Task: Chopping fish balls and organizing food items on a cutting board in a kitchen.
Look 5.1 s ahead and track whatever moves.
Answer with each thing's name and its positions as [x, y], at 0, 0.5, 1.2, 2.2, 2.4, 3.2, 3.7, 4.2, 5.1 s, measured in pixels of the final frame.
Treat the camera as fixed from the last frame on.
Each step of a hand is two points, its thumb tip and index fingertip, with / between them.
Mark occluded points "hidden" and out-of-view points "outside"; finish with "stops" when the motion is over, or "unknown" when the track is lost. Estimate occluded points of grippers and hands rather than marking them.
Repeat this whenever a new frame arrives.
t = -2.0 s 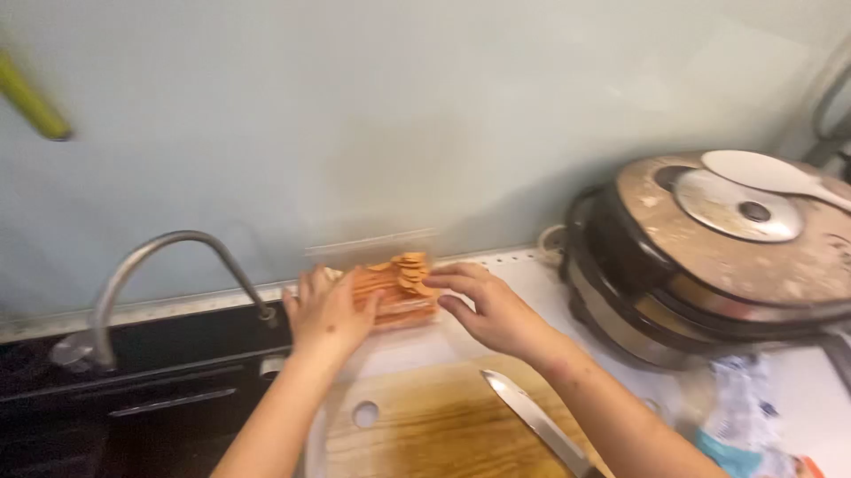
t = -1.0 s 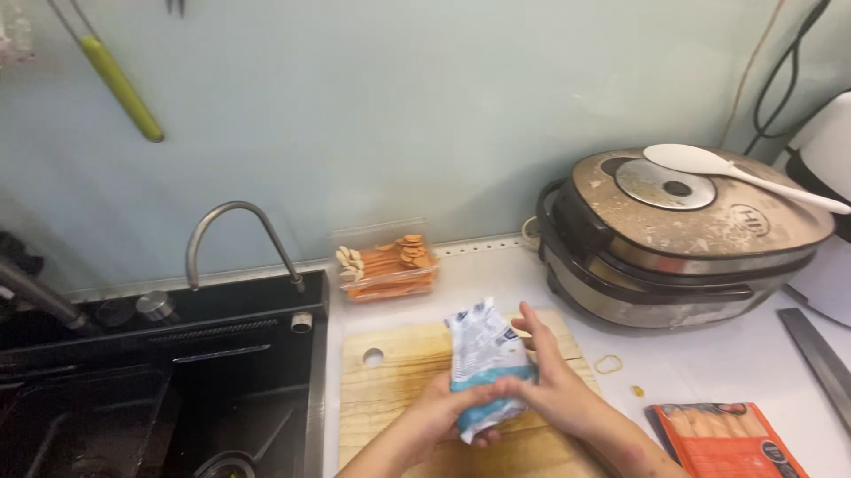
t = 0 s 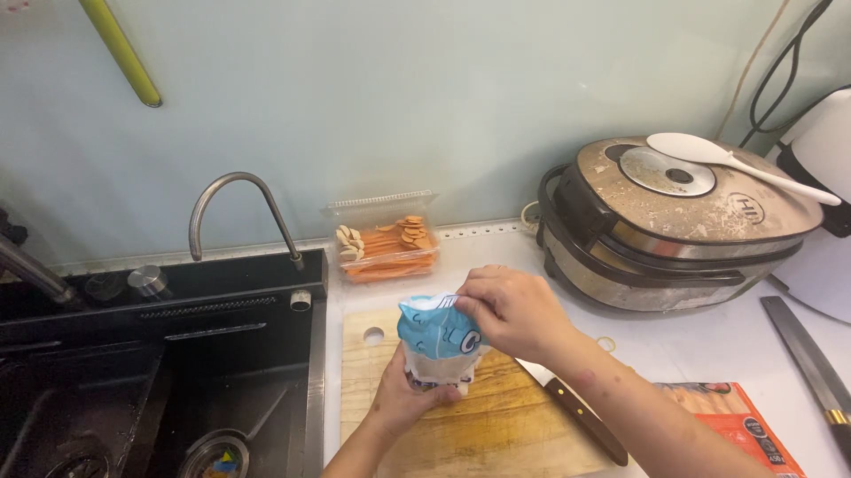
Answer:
blue and white fish ball bag: [440, 343] [497, 325] [491, 317] [497, 310] [499, 314] [555, 277] [716, 337] stops
wooden-handled knife: [558, 393] [558, 393] [558, 393] [558, 393] [558, 393] [558, 393] [558, 393] [547, 367] [567, 377]
white fish ball: hidden hidden hidden hidden hidden hidden hidden [493, 344] [528, 334]
left hand: [460, 393]/[433, 334] [469, 394]/[435, 335] [477, 287]/[478, 284] [480, 292]/[477, 285] [494, 303]/[488, 295] [501, 343]/[488, 318] [526, 400]/[518, 357] outside [532, 343]/[518, 334]
right hand: [460, 305]/[464, 307] [540, 290]/[540, 309] [521, 305]/[499, 277] [508, 285]/[505, 283] [513, 283]/[509, 280] [587, 257]/[584, 251] [683, 387]/[689, 345] [563, 398]/[561, 366] [576, 397]/[579, 390]

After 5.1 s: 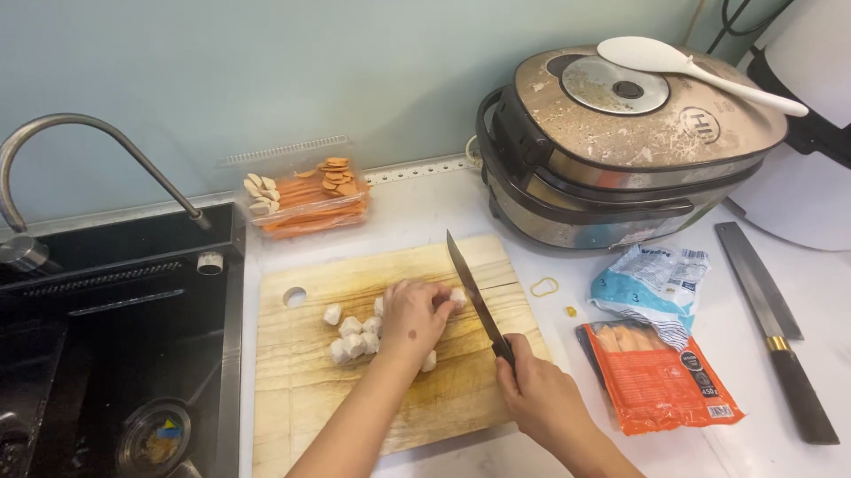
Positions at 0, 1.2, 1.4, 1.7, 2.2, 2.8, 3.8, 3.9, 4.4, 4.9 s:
wooden-handled knife: [497, 340] [499, 363] [486, 355] [474, 358] [476, 365] [496, 344] [508, 353] [514, 343] [494, 278] [451, 257]
white fish ball: [456, 297] [444, 297] [441, 303] [433, 303] [431, 299] [459, 299] [449, 294] [443, 295] [472, 290] [432, 267]
left hand: [460, 307]/[447, 298] [436, 298]/[428, 286] [435, 305]/[429, 303] [434, 310]/[426, 309] [434, 306]/[422, 301] [457, 298]/[448, 300] [450, 298]/[434, 282] [449, 296]/[432, 274] [463, 306]/[464, 268] [439, 284]/[440, 263]
right hand: [501, 363]/[507, 353] [503, 381]/[519, 388] [487, 368]/[500, 383] [473, 373]/[492, 374] [481, 377]/[497, 380] [495, 356]/[513, 372] [511, 364]/[527, 372] [518, 356]/[528, 371] [486, 295]/[491, 288] [446, 287]/[439, 281]

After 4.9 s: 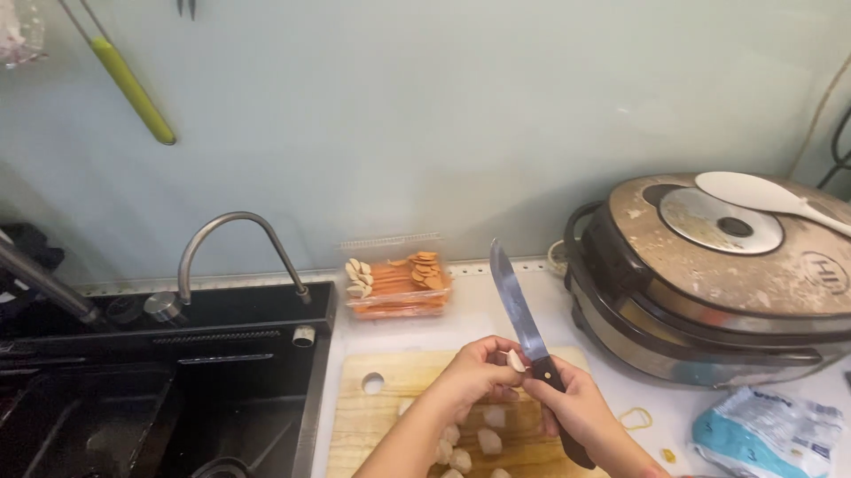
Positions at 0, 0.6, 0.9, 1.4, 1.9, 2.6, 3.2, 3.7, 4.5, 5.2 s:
wooden-handled knife: [537, 356] [526, 349] [534, 357] [525, 370] [539, 387] [529, 445] [550, 464] [532, 460] [555, 458] [548, 441]
white fish ball: [495, 416] [495, 416] [495, 416] [495, 416] [495, 416] [488, 391] [493, 393] [484, 400] [479, 381] [512, 389]
left hand: [521, 380]/[522, 357] [384, 267]/[396, 258] [361, 344]/[360, 327] [340, 381]/[343, 360] [465, 368]/[468, 349] [490, 391]/[487, 392] [485, 397]/[478, 400] [486, 403]/[471, 406] [486, 393]/[478, 373] [512, 391]/[502, 392]
right hand: [527, 384]/[519, 375] [509, 369]/[508, 358] [519, 380]/[518, 365] [511, 395]/[510, 379] [536, 407]/[527, 390] [531, 464]/[536, 446] outside/[559, 469] [533, 477]/[543, 469] outside [548, 459]/[562, 452]

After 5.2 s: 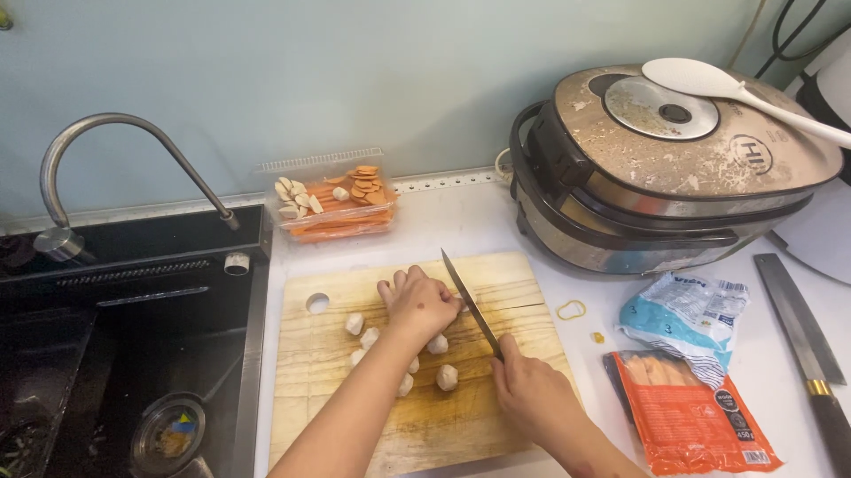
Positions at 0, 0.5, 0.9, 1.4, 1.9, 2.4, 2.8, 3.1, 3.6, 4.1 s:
wooden-handled knife: [495, 347] [499, 351] [519, 326] [513, 320] [527, 299] [532, 312] [508, 311] [509, 310] [504, 338] [488, 348]
white fish ball: [460, 304] [464, 304] [447, 304] [459, 294] [467, 261] [463, 211] hidden hidden hidden hidden
white fish ball: [401, 325] [401, 325] [401, 325] [401, 325] [401, 325] [401, 325] [401, 325] [401, 325] [448, 301] [445, 303]
left hand: [459, 306]/[449, 308] [459, 305]/[447, 309] [434, 324]/[441, 290] [461, 302]/[465, 293] [481, 237]/[481, 237] [472, 218]/[463, 217] [314, 208]/[325, 191] [372, 272]/[381, 251] [453, 304]/[442, 293] [447, 299]/[444, 301]
right hand: [495, 362]/[508, 355] [498, 363]/[511, 359] [517, 339]/[526, 353] [513, 333]/[511, 342] [524, 309]/[512, 312] [528, 324]/[525, 318] [506, 324]/[504, 318] [505, 322]/[500, 325] [503, 352]/[507, 350] [487, 365]/[499, 359]

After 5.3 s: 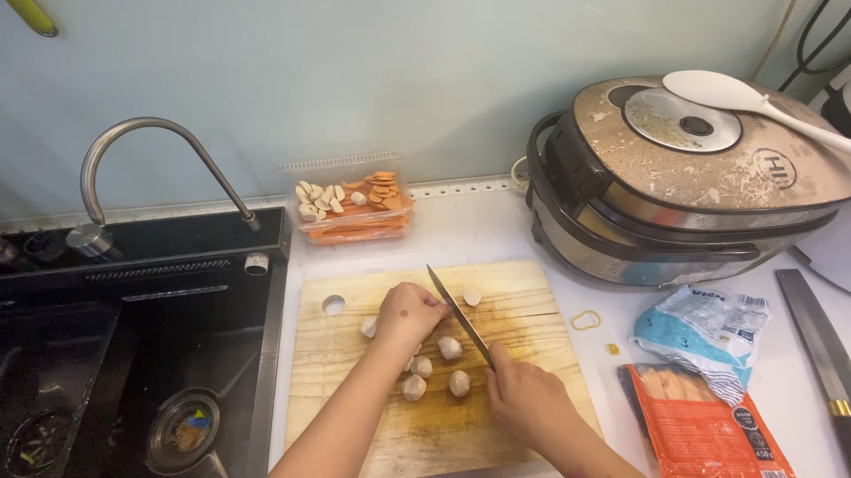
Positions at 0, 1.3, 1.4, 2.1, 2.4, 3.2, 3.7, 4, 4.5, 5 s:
wooden-handled knife: [488, 356] [512, 348] [511, 348] [515, 345] [511, 346] [550, 322] [535, 330] [530, 330] [500, 328] [499, 316]
white fish ball: [445, 309] [468, 299] [470, 299] [475, 298] [472, 301] [497, 289] [466, 311] [460, 297] [448, 293] hidden
left hand: [450, 309]/[440, 314] [471, 298]/[460, 301] [471, 298]/[461, 302] [472, 298]/[462, 300] [474, 301]/[463, 301] [506, 309]/[502, 277] [467, 339]/[486, 301] [455, 300]/[464, 295] [440, 282]/[458, 260] [364, 215]/[370, 207]
right hand: [489, 372]/[500, 368] [510, 360]/[525, 357] [511, 361]/[524, 356] [513, 357]/[526, 356] [511, 359]/[524, 357] [547, 332]/[555, 348] [531, 338]/[527, 349] [526, 339]/[523, 351] [503, 334]/[487, 345] [501, 323]/[491, 333]

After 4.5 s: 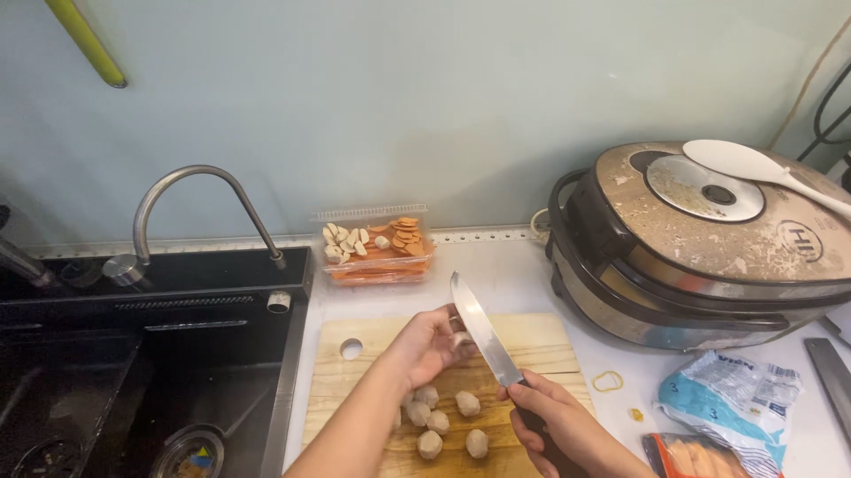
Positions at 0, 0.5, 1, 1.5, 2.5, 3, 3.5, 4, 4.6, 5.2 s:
wooden-handled knife: [513, 381] [511, 366] [525, 367] [528, 404] [489, 402] [506, 417] [489, 413] [523, 420] [555, 405] [546, 411]
white fish ball: [468, 404] [468, 404] [468, 404] [469, 362] [458, 353] [452, 359] [453, 361] [451, 365] [505, 362] [501, 357]
left hand: [454, 328]/[473, 307] [383, 256]/[389, 248] [445, 364]/[451, 339] [472, 353]/[458, 355] [459, 348]/[453, 355] [446, 361]/[442, 358] [456, 375]/[441, 371] [460, 372]/[440, 350] [501, 363]/[502, 353] [497, 345]/[493, 353]
right hand: [516, 387]/[499, 397] [513, 374]/[502, 382] [522, 369]/[510, 381] [524, 413]/[522, 424] [491, 416]/[503, 417] [507, 434]/[520, 440] [488, 424]/[500, 421] [521, 438]/[531, 450] [546, 411]/[556, 428] [545, 421]/[556, 427]

